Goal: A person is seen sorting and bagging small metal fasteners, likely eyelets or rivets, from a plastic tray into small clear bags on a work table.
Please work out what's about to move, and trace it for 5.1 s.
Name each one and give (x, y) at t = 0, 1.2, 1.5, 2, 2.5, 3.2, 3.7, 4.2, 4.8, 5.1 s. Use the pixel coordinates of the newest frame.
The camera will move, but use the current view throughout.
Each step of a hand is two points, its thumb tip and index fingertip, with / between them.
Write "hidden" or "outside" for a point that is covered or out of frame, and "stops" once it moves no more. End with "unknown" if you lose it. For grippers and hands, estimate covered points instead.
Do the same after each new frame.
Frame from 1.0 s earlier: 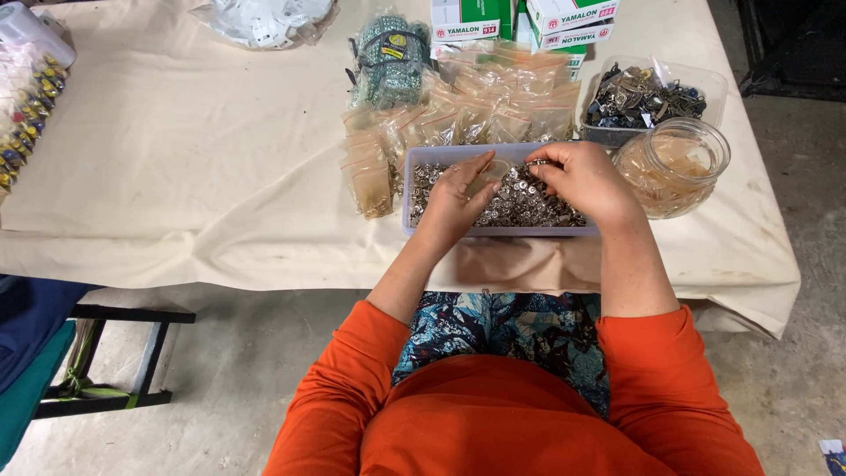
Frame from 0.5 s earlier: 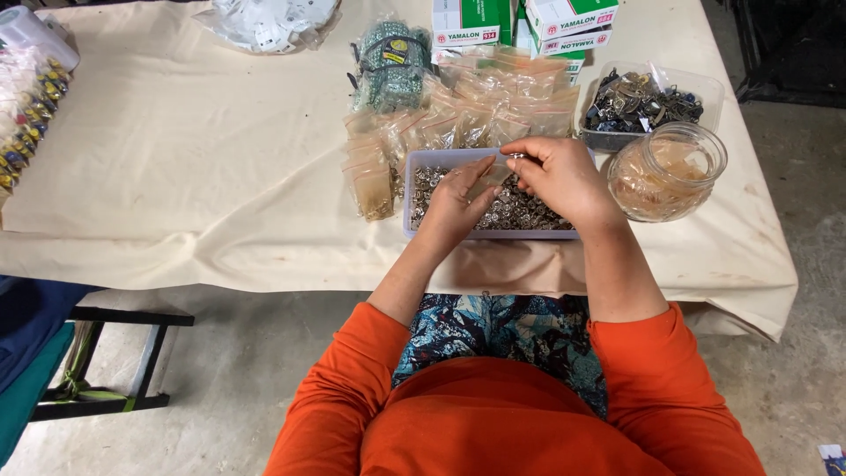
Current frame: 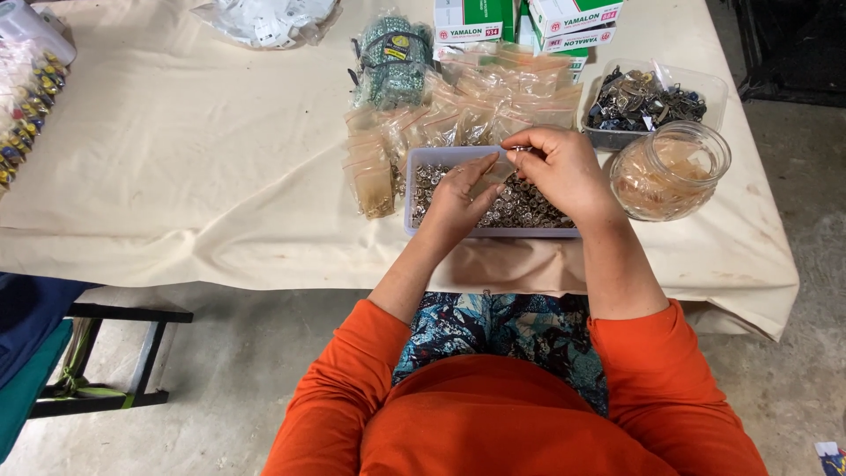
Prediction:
small silver metal fastener: hidden (541, 166) (517, 153) hidden hidden hidden hidden hidden hidden hidden
left hand: (502, 189)/(498, 155) (502, 187)/(498, 154) (502, 188)/(499, 155) (503, 188)/(500, 156) (502, 187)/(498, 156) (503, 186)/(499, 153) (505, 188)/(499, 156) (493, 179)/(493, 151) (512, 204)/(498, 146) (508, 199)/(497, 151)
right hand: (516, 155)/(504, 146) (546, 174)/(537, 166) (530, 166)/(515, 151) (515, 158)/(506, 155) (514, 181)/(518, 181) (530, 163)/(521, 160) (512, 159)/(495, 159) (501, 193)/(497, 182) (505, 182)/(502, 180) (506, 170)/(497, 173)

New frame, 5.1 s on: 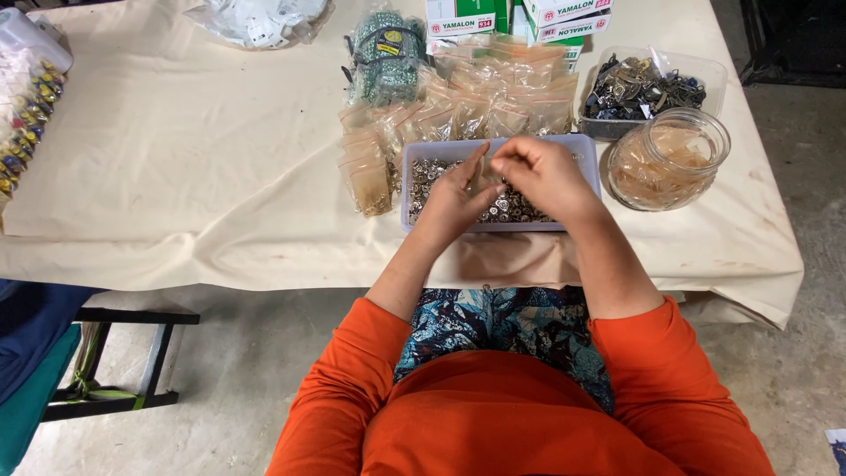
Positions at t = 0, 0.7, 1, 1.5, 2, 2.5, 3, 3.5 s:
small silver metal fastener: hidden (527, 168) (507, 151) hidden hidden hidden hidden hidden
right hand: (500, 165)/(492, 168) (531, 165)/(525, 161) (513, 153)/(506, 145) (525, 159)/(516, 156) (531, 177)/(525, 178) (523, 173)/(516, 168) (529, 182)/(525, 180) (503, 163)/(497, 153)

